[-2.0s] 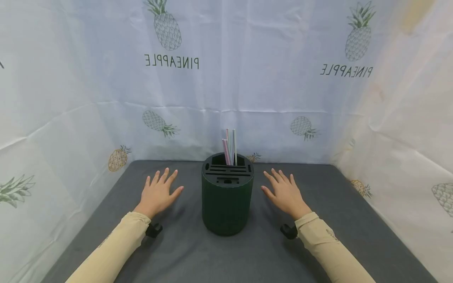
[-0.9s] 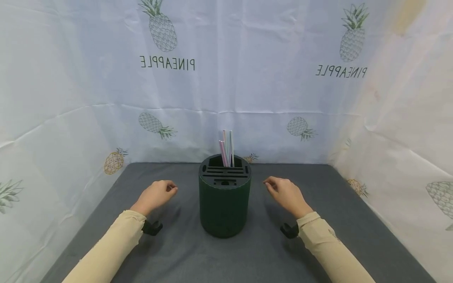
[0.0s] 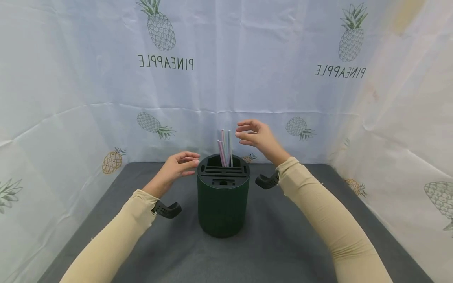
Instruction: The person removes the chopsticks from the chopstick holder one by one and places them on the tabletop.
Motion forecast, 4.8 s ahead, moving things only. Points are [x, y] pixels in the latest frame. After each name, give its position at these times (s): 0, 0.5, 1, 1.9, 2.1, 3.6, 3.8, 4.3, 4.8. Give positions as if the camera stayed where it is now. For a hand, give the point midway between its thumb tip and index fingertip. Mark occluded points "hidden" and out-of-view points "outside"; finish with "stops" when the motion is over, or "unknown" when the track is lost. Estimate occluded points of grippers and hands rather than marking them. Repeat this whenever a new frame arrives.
pale green chopstick: [231, 149] [231, 149] [230, 149] [230, 148] [235, 143] [261, 212] [259, 213] [258, 216] [257, 217]
right hand: [237, 129] [230, 137] [229, 139] [230, 136] [238, 119] [260, 181] [258, 185] [255, 191] [254, 194]

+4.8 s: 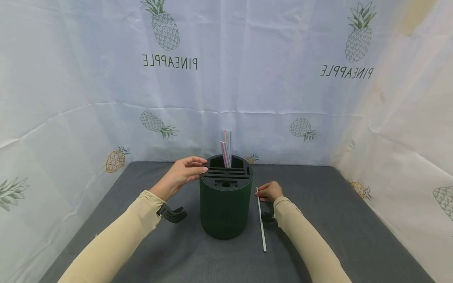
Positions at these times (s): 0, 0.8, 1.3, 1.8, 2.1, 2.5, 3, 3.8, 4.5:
light blue chopstick: hidden hidden hidden [229, 154] [228, 154] [239, 144] [282, 119] [275, 209] [270, 218]
right hand: [257, 195] [265, 141] [233, 142] [225, 155] [226, 154] [239, 128] [301, 81] [274, 178] [266, 193]

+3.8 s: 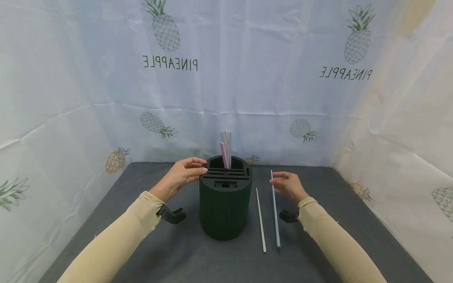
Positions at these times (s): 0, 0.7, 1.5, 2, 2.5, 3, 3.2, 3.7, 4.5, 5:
light blue chopstick: [275, 209] [270, 219] stops
pink chopstick: [224, 155] [224, 155] [224, 155] [224, 155] [224, 155] [224, 155] [224, 155] [225, 155] [261, 123] [286, 164]
right hand: [274, 178] [265, 194] [263, 197] [265, 185] [264, 137] [232, 144] [225, 152] [223, 157] [275, 89] [290, 135]

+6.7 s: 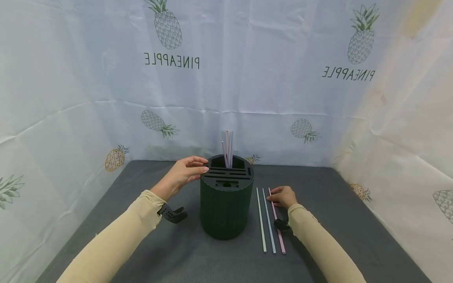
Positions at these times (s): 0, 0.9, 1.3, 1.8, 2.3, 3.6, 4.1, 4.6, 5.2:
purple chopstick: [224, 154] [224, 154] [224, 154] [224, 154] [224, 154] [254, 126] [287, 147] [286, 193] [284, 220]
right hand: [270, 198] [271, 198] [276, 166] [259, 129] [228, 147] [261, 105] [298, 113] [289, 169] [281, 197]

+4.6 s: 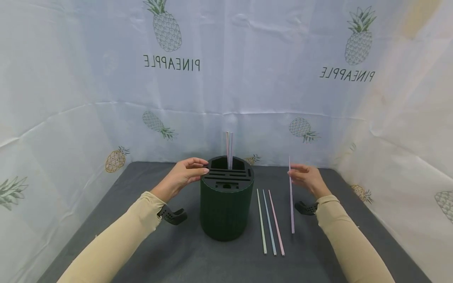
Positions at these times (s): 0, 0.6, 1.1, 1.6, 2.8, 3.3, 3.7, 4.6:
purple chopstick: [291, 194] [289, 221] [288, 225] [287, 225] [291, 228] stops
purple chopstick: [231, 151] [231, 151] [231, 151] [231, 151] [231, 151] [231, 151] [233, 154] [253, 133]
right hand: [291, 170] [283, 198] [282, 204] [281, 205] [259, 126] [238, 142] [235, 147] [266, 102]

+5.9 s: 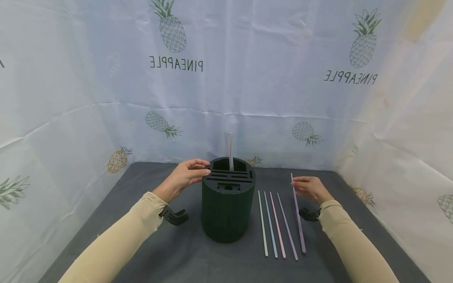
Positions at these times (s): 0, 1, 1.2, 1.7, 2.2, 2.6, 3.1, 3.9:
purple chopstick: [297, 212] [298, 228] stops
right hand: [295, 183] [289, 204] [289, 204] [289, 205] [291, 201] [289, 168] [265, 125] [232, 140]

